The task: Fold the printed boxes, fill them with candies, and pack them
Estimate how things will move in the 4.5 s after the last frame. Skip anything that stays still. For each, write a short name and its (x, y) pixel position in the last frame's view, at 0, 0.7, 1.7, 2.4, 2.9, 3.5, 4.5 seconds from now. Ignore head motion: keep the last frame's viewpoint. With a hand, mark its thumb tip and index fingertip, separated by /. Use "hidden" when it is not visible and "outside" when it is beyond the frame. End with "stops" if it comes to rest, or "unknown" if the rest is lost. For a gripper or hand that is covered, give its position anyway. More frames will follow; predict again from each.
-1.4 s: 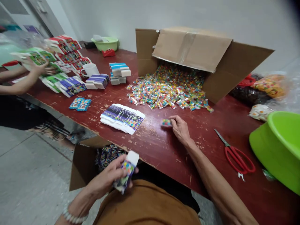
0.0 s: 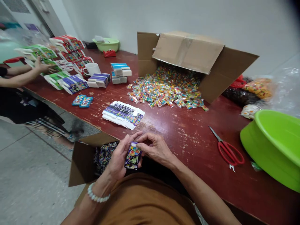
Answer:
purple printed candy box: (133, 156) (113, 151) hidden hidden hidden hidden hidden
purple printed candy box: (136, 118) (136, 119) (135, 148) (138, 140) (139, 149) (142, 148) (138, 153)
left hand: (130, 135)/(143, 133) (113, 137)/(116, 133) (140, 148)/(147, 149) (142, 140)/(130, 127) (138, 139)/(139, 136) (140, 138)/(142, 135) (135, 133)/(146, 136)
right hand: (136, 145)/(137, 146) (135, 129)/(135, 123) (138, 128)/(138, 127) (140, 133)/(145, 124) (142, 132)/(143, 138) (142, 136)/(145, 137) (140, 141)/(137, 141)

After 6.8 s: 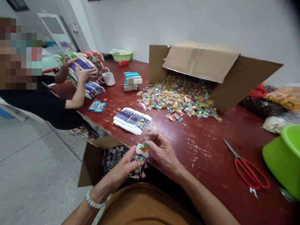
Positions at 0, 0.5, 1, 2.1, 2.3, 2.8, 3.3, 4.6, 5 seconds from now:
purple printed candy box: (143, 123) (143, 123) (143, 123) (143, 123) (142, 125) (143, 153) (144, 154) (140, 161) (141, 158)
colorful wrapped candy: (144, 148) (140, 155) hidden hidden hidden hidden hidden hidden hidden
left hand: (143, 164)/(145, 155) (146, 157)/(146, 151) (144, 145)/(149, 149) unknown
right hand: (147, 143)/(147, 139) (145, 148)/(145, 150) (146, 153)/(143, 152) (145, 123)/(149, 116) (144, 121)/(150, 119) (149, 136)/(150, 134) (148, 145)/(148, 147) (145, 143)/(146, 148) (146, 144)/(144, 144)

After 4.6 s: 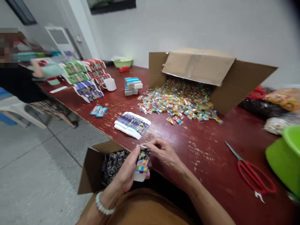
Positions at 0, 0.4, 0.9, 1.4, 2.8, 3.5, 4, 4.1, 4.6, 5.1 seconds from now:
purple printed candy box: (142, 163) (143, 160) (143, 163) (145, 162) (131, 172) (138, 169) (139, 172) (139, 171) (135, 172) hidden
left hand: (141, 144)/(149, 153) (141, 144)/(151, 158) (144, 146)/(150, 145) (146, 145)/(151, 145) (138, 173)/(139, 163) (141, 155)/(148, 160) (138, 148)/(150, 152) (135, 148)/(149, 151) (138, 155)/(142, 150) (121, 149)/(120, 144)
right hand: (147, 145)/(147, 150) (148, 146)/(146, 147) (149, 152)/(150, 157) (148, 155)/(148, 157) (152, 141)/(151, 138) (145, 156)/(146, 150) (144, 160)/(144, 163) (142, 158)/(143, 160) (138, 165)/(138, 163) (143, 128)/(149, 123)

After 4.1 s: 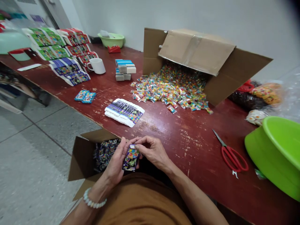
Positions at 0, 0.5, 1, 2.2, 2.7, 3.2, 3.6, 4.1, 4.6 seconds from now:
purple printed candy box: (136, 116) (136, 116) (136, 117) (136, 138) (137, 148) (137, 147) (132, 150) stops
left hand: (127, 137)/(141, 139) (130, 143)/(134, 138) (111, 138)/(109, 133) (143, 141)/(136, 133) (137, 137)/(136, 135) (135, 134)/(135, 135) (132, 135)/(131, 129) (130, 132)/(139, 136) (131, 132)/(142, 141)
right hand: (134, 146)/(135, 148) (130, 153)/(129, 151) (135, 116)/(141, 111) (140, 132)/(139, 135) (139, 132)/(140, 134) (139, 133)/(143, 126) (137, 134)/(139, 134) (133, 140)/(135, 143) (131, 137)/(133, 139)

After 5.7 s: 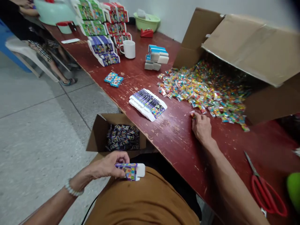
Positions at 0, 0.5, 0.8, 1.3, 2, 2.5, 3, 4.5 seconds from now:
purple printed candy box: (130, 171) (144, 154) (151, 157) (155, 149) (152, 158) (151, 156) (129, 141) hidden
purple printed candy box: (158, 110) (158, 110) (158, 110) (158, 110) (158, 110) (158, 110) (159, 110) (156, 139)
colorful wrapped candy: (193, 114) (176, 131) (156, 148) (157, 145) hidden hidden hidden hidden
left hand: (127, 177)/(129, 168) (148, 161)/(150, 150) (162, 165)/(161, 153) (168, 156)/(162, 145) (158, 139)/(163, 145) (151, 135)/(162, 141) (132, 129)/(133, 127) (170, 145)/(164, 143)
right hand: (194, 118)/(194, 113) (177, 131)/(178, 124) (161, 151)/(155, 144) (168, 146)/(161, 139) (159, 149)/(156, 146) (156, 143)/(156, 146) (159, 119)/(163, 111) (167, 135)/(165, 137)

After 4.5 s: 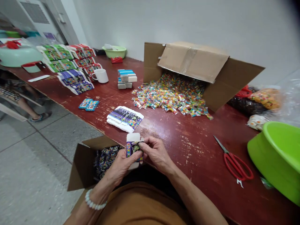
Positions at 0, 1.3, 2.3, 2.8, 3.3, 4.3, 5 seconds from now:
purple printed candy box: (134, 150) (135, 160) (132, 163) (137, 166) (119, 187) (132, 166) (127, 166)
colorful wrapped candy: hidden hidden hidden (171, 108) (173, 119) hidden hidden
left hand: (143, 151)/(141, 151) (136, 144)/(140, 151) (136, 144)/(140, 144) (138, 156)/(137, 152) (121, 184)/(120, 180) (136, 152)/(141, 156) (126, 143)/(141, 147)

